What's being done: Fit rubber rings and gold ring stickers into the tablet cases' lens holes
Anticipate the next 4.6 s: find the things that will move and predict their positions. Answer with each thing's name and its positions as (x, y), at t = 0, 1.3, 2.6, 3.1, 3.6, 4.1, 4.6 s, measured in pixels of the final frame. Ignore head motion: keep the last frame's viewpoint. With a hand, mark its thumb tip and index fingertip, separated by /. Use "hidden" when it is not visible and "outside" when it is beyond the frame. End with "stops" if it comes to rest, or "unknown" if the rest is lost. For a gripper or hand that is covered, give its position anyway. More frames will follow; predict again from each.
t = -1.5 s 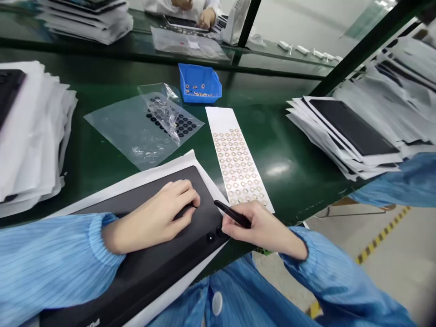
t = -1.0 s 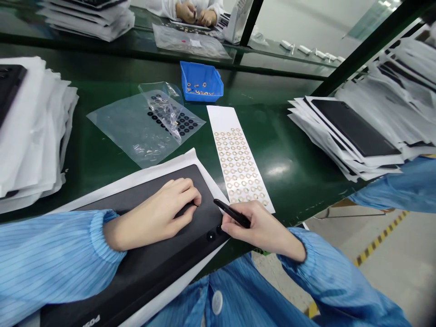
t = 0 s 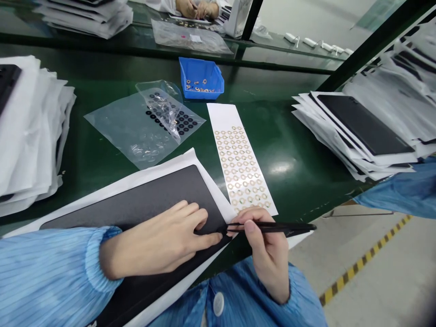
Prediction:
black tweezers: (271, 227) (265, 230) (263, 229) (264, 230) (265, 230) (264, 229) (261, 225)
right hand: (250, 217)/(238, 226) (234, 222)/(232, 231) (233, 220)/(230, 231) (233, 220)/(231, 230) (233, 220)/(231, 231) stops

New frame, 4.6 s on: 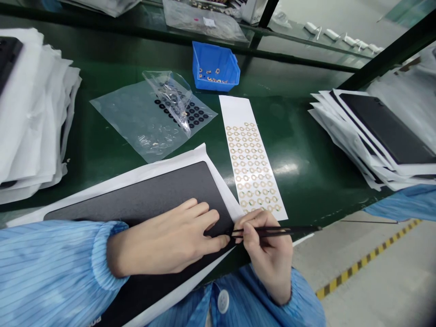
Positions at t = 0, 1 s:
black tweezers: (276, 232) (317, 210)
right hand: (245, 222)/(245, 238) (268, 211)/(267, 218)

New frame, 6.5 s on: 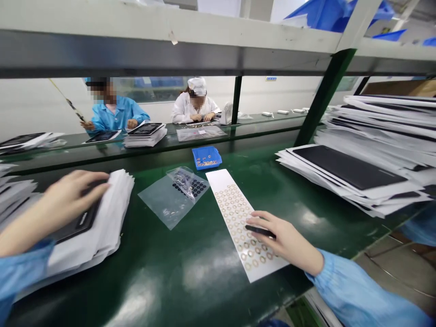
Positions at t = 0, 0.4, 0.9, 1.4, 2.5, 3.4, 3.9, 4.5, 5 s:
black tweezers: (261, 232) (276, 231) (252, 194) (211, 175) (193, 175) (213, 199) (193, 202) (189, 200) (198, 199)
clear sheet of black rubber rings: (174, 195) (174, 195) (178, 199) (186, 197) (191, 197) (192, 193) (188, 191) (186, 194) (185, 195)
left hand: (111, 188)/(109, 185) (186, 221)/(187, 209) (193, 226)/(197, 217) (190, 227)/(200, 221) (206, 222)/(207, 209) (176, 211)/(180, 213) (184, 212)/(181, 211) (189, 218)/(188, 218) (193, 217)/(194, 217)
right hand: (253, 230)/(246, 226) (265, 230)/(256, 221) (244, 196)/(241, 196) (207, 181)/(209, 184) (187, 182)/(189, 182) (209, 201)/(209, 199) (190, 210)/(199, 211) (190, 205)/(193, 210) (191, 206)/(202, 207)

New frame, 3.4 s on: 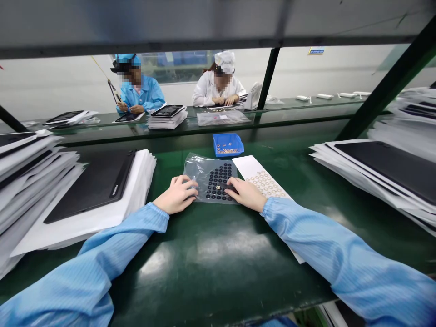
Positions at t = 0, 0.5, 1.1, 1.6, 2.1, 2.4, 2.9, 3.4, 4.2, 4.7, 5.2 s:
black tweezers: (231, 188) (210, 189) (206, 186) (216, 187) (220, 191) (216, 191) (224, 181) (228, 192) (231, 180) (233, 186) (239, 183)
left hand: (194, 195)/(197, 198) (201, 197)/(198, 196) (205, 203)/(204, 203) (209, 203)/(210, 203) (209, 202)/(210, 202) (208, 201)/(211, 197) (209, 207)/(211, 206) (218, 214)/(224, 206) (224, 214)/(230, 205) (224, 214)/(234, 205) (224, 214)/(235, 206)
right hand: (226, 190)/(226, 188) (207, 196)/(216, 198) (207, 191)/(210, 197) (209, 193)/(220, 195) (212, 201)/(215, 202) (214, 196)/(217, 201) (219, 187)/(222, 194) (221, 197)/(225, 200) (225, 185)/(228, 190) (225, 195)/(234, 196) (234, 187)/(236, 192)

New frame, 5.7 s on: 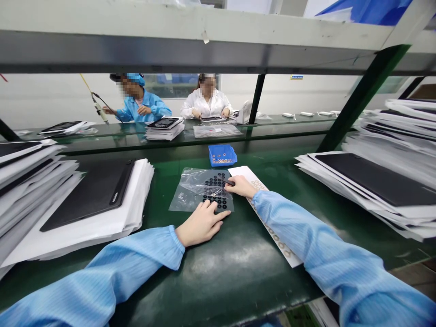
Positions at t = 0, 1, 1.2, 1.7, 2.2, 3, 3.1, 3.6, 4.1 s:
black tweezers: (230, 183) (230, 181) (231, 180) (227, 186) (226, 185) (231, 179) (232, 179) (262, 166) hidden
clear sheet of black rubber rings: (202, 191) (202, 186) (203, 186) (202, 186) (203, 187) (204, 187) (204, 188) (206, 187) (233, 190)
left hand: (220, 219)/(229, 210) (201, 190)/(201, 186) (201, 190)/(200, 187) (202, 190)/(201, 188) (202, 187)/(199, 185) (198, 186)/(196, 184) (200, 188)/(197, 185) (203, 185)/(202, 188) (239, 235)/(238, 242)
right hand: (221, 186)/(228, 189) (225, 185)/(228, 188) (225, 184)/(225, 184) (220, 191)/(221, 190) (221, 187)/(223, 188) (227, 188)/(232, 188) (226, 188)/(232, 188) (256, 174)/(261, 178) outside

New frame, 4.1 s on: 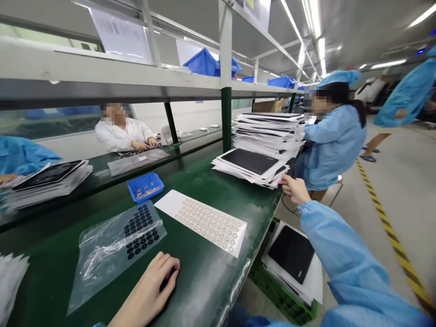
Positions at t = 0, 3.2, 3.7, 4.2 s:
stack of black tablet cases with white sheets: (250, 164) (210, 168) (111, 288) outside
right hand: (277, 172)/(279, 179) (262, 214)/(248, 186) outside unknown

